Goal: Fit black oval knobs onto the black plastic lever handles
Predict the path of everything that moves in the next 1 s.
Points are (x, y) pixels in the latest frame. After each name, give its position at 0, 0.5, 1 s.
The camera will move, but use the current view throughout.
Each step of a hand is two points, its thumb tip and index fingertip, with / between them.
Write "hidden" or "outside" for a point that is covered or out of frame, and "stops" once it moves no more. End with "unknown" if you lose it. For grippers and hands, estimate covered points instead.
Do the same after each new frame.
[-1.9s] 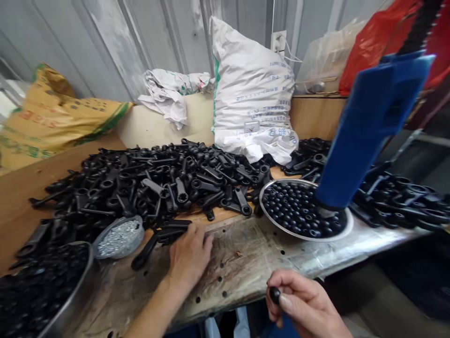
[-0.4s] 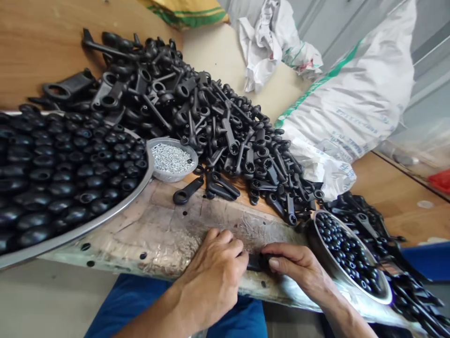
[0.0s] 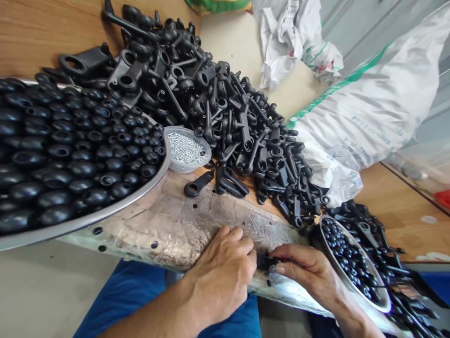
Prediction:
left hand: (246, 266)/(248, 270) (244, 266)/(252, 269) (247, 263)/(263, 257)
right hand: (276, 267)/(270, 265) (274, 261)/(266, 261) (282, 274)/(275, 246)

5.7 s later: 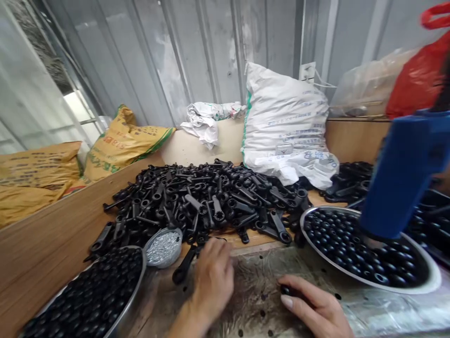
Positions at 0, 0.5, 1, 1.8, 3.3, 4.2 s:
black plastic lever handle: hidden (221, 245) (233, 308) (222, 324) (241, 301) (238, 301)
black oval knob: hidden (299, 286) (290, 326) outside (258, 292) hidden
left hand: (227, 264)/(235, 255) (217, 240)/(226, 228) (225, 303)/(227, 300) outside (241, 324)/(247, 316) (245, 327)/(247, 317)

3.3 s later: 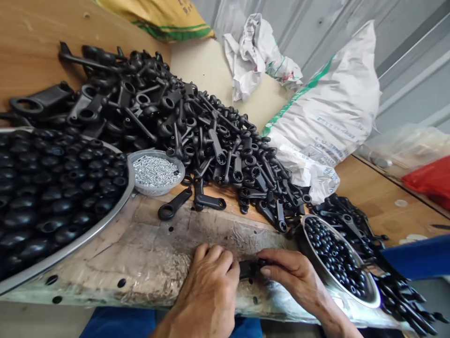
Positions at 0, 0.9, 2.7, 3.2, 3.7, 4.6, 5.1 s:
black plastic lever handle: (174, 204) (174, 204) (174, 204) (176, 206) (226, 274) (217, 266) (213, 265)
left hand: (232, 284)/(238, 278) (233, 287)/(236, 279) (219, 254)/(211, 240) (165, 223)/(172, 211) (214, 281)/(225, 261) (219, 279)/(218, 259) (215, 276)/(215, 257)
right hand: (262, 267)/(254, 261) (252, 266)/(253, 269) unknown

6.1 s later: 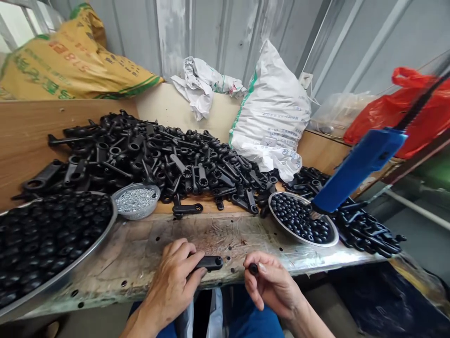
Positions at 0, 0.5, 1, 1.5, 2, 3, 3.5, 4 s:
black plastic lever handle: (205, 264) (206, 262) (206, 261) (207, 262) (205, 261) (206, 258) (206, 260) (192, 278)
black oval knob: (253, 269) (226, 255) (221, 254) hidden hidden hidden hidden (212, 275)
left hand: (200, 264)/(206, 256) (203, 265)/(206, 263) (204, 267)/(200, 268) (204, 268)/(198, 269) (203, 267)/(199, 267) (204, 266)/(203, 267) (201, 264)/(198, 269) (184, 294)/(199, 279)
right hand: (257, 265)/(246, 265) (226, 258)/(220, 259) (218, 256)/(217, 258) (220, 259)/(220, 264) (209, 259)/(214, 263) (212, 253)/(216, 263) (212, 253)/(214, 258) (203, 289)/(204, 258)

